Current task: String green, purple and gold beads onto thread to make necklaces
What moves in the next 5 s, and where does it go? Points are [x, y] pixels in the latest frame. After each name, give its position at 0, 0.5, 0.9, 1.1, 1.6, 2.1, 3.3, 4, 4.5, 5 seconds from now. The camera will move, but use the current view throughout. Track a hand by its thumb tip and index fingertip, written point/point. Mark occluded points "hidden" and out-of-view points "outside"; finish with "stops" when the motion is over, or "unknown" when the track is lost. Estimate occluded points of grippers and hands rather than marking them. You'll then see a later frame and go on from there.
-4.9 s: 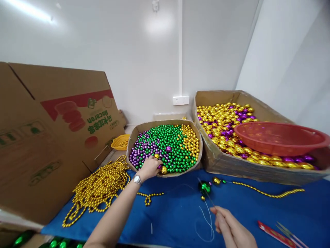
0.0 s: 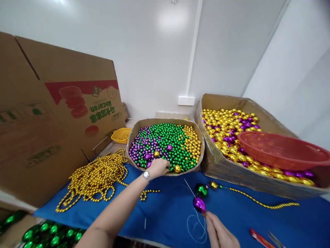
large purple bead: [190, 200] [192, 204] [193, 205] [192, 204] [198, 202] [195, 204] [194, 206] [192, 208] [193, 209] [193, 211]
large gold bead: [177, 169] [177, 169] [177, 169] [177, 169] [180, 167] [178, 174] [181, 187] [181, 189] [182, 191] [182, 192]
small green bead: hidden [175, 174] [179, 181] [184, 184] [194, 191] [190, 193] [188, 198] [187, 199] [188, 201] [189, 202]
long beading needle: hidden [186, 191] [187, 193] [187, 193] [193, 185] [188, 185] [187, 194] [186, 195] [182, 190] [178, 184]
left hand: [169, 169]/[168, 169] [174, 171]/[177, 170] [178, 176]/[176, 174] [183, 179]/[182, 173] [182, 167]/[184, 165] [182, 178]/[183, 168] [187, 191]/[183, 181] [188, 196]/[185, 184] [149, 154]/[151, 152] [153, 155]/[154, 154]

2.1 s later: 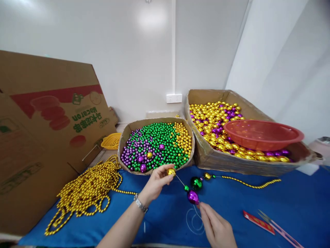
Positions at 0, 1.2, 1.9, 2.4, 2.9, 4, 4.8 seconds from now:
large purple bead: [193, 198] [192, 200] [190, 203] [191, 204] stops
large gold bead: [171, 172] [176, 184] [176, 186] [177, 188] [178, 190] [178, 189] [178, 194]
small green bead: [187, 188] [185, 193] [184, 195] [185, 197] [185, 198] [185, 197] [185, 200]
small purple bead: hidden hidden hidden hidden hidden [166, 178] [174, 190]
long beading needle: [181, 182] [181, 190] [182, 192] [177, 187] [172, 182] [171, 182] [175, 191]
left hand: [174, 176]/[175, 166] [179, 188]/[176, 178] [181, 192]/[178, 181] [141, 157]/[143, 155] [145, 157]/[146, 156] [164, 177]/[166, 173] [174, 187]/[173, 188]

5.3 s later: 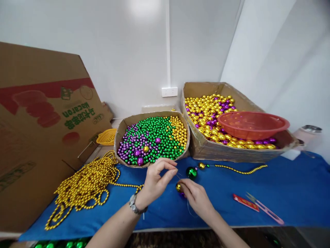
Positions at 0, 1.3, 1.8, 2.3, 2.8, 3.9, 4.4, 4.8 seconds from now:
large green oval bead: hidden hidden hidden [64, 205] [149, 178] [164, 192] stops
large purple bead: [182, 194] [181, 171] stops
long beading needle: hidden hidden [226, 169] [184, 174] [173, 189] [179, 197] stops

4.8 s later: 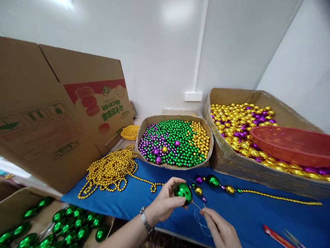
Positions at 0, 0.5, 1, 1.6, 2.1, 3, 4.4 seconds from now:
large green oval bead: [183, 194] [185, 193] [191, 195] [219, 197] [227, 196] [219, 195] [225, 225]
small gold bead: hidden hidden hidden hidden [202, 147] [204, 168] [230, 232]
long beading needle: [196, 205] [196, 206] [198, 207] [207, 180] [213, 178] [202, 181] hidden
left hand: [186, 201]/[184, 183] [188, 202]/[187, 181] [193, 205]/[191, 183] [194, 152]/[197, 151] [197, 148]/[199, 148] [197, 166]/[199, 166] [224, 242]/[228, 221]
right hand: [205, 217]/[198, 211] [205, 218]/[198, 212] [205, 214]/[199, 210] [221, 210]/[217, 212] [228, 213]/[222, 211] [225, 216]/[217, 208] [259, 205]/[247, 204]

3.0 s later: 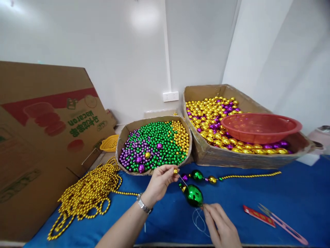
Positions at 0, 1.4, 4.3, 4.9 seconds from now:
large green oval bead: [194, 196] [206, 222] [165, 184] [165, 184]
large purple bead: hidden hidden [141, 157] [160, 173]
small gold bead: [176, 172] [213, 227] [173, 194] [173, 194]
long beading needle: [184, 181] hidden hidden [176, 190]
left hand: [175, 169]/[177, 168] [211, 238]/[213, 214] [145, 157]/[145, 153] [162, 173]/[162, 165]
right hand: [206, 213]/[200, 206] [228, 196]/[220, 196] unknown

